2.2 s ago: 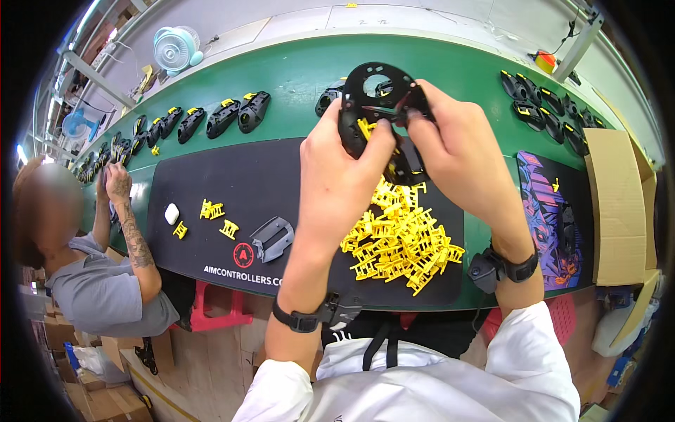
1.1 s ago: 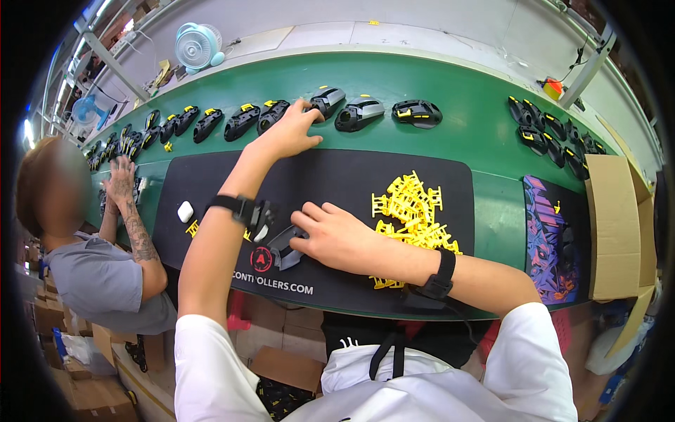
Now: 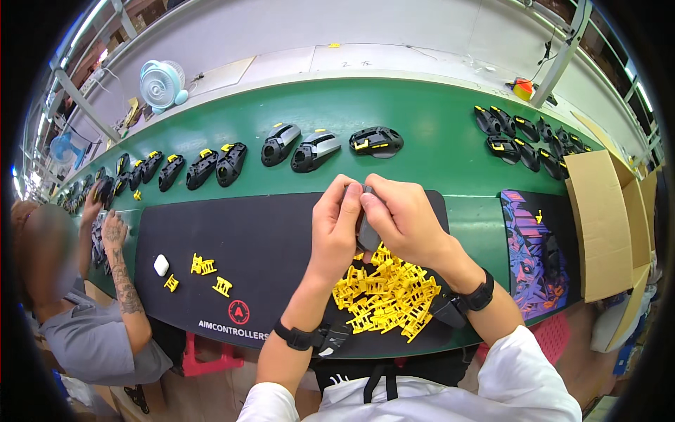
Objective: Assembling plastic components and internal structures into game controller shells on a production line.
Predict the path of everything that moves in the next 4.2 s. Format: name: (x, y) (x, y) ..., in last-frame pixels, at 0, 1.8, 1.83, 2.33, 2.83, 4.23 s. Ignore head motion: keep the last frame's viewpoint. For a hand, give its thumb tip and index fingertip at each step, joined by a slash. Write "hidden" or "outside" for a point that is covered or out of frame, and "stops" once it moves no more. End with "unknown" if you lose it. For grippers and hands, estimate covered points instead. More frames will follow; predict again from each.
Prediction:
grey plastic top cover: (367, 222) (367, 193) (367, 194) (364, 208) (367, 217) hidden
black controller shell with yellow buttons: (377, 141) (373, 206) (372, 207) (369, 213) (372, 222) (354, 188)
left hand: (356, 186)/(365, 203) (347, 186)/(368, 167) (348, 185)/(370, 170) (369, 208)/(365, 192) (373, 209)/(367, 205) (347, 186)/(357, 178)
right hand: (365, 200)/(376, 204) (379, 182)/(381, 151) (379, 180)/(385, 149) (379, 183)/(371, 188) (378, 198)/(375, 197) (377, 185)/(379, 172)

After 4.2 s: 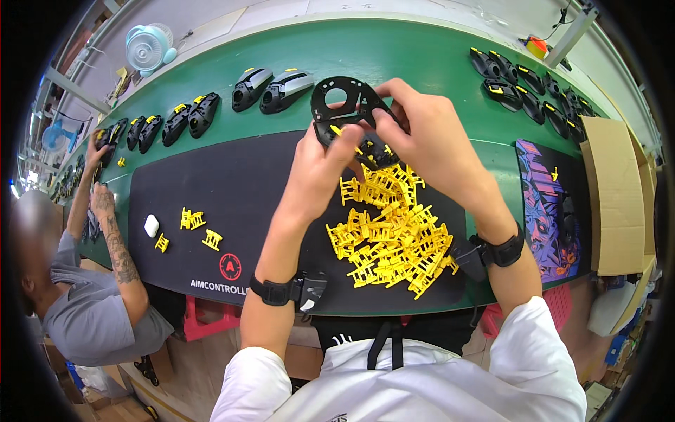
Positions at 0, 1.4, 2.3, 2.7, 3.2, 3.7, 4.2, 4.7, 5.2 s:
black controller shell with yellow buttons: (352, 119) (358, 129) (356, 123) (360, 122) (361, 126) (316, 82) stops
black open controller shell: (502, 94) (502, 94) (502, 94) (502, 94) (502, 94) (502, 94) (502, 94) (395, 64) (305, 70)
yellow plastic bracket: hidden hidden hidden hidden hidden (382, 154) (498, 107) (439, 92) (375, 85)
left hand: (344, 116)/(356, 109) (356, 131)/(352, 128) (357, 124)/(341, 110) (358, 123)/(344, 112) (358, 123)/(349, 125) (315, 91)/(292, 90) (323, 105)/(332, 117) (368, 114)/(351, 82) (327, 99)/(333, 77)
right hand: (379, 115)/(382, 101) (379, 124)/(384, 126) (365, 128)/(361, 115) (366, 128)/(361, 121) (390, 129)/(363, 93) (394, 155)/(395, 143) (505, 106)/(506, 102) (445, 85)/(435, 86) (385, 82)/(380, 74)

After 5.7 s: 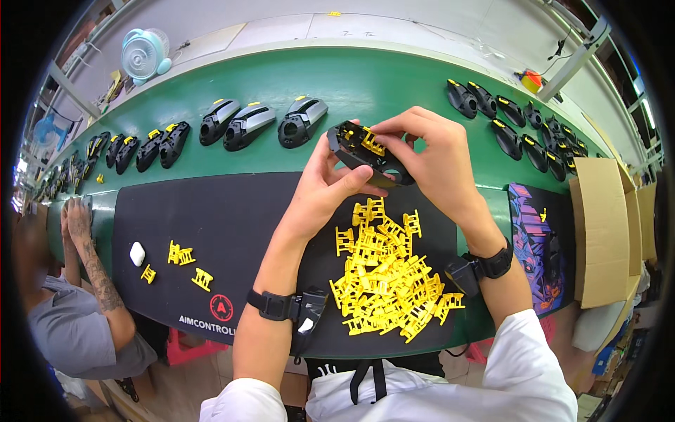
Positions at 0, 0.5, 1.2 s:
black open controller shell: (367, 155) (366, 160) (357, 168)
yellow plastic bracket: (372, 142) (369, 152) (367, 165)
left hand: (367, 165)/(358, 123) (356, 157)/(358, 129) (329, 138)/(367, 126)
right hand: (385, 138)/(381, 129) (382, 142)/(380, 137) (369, 163)/(366, 145)

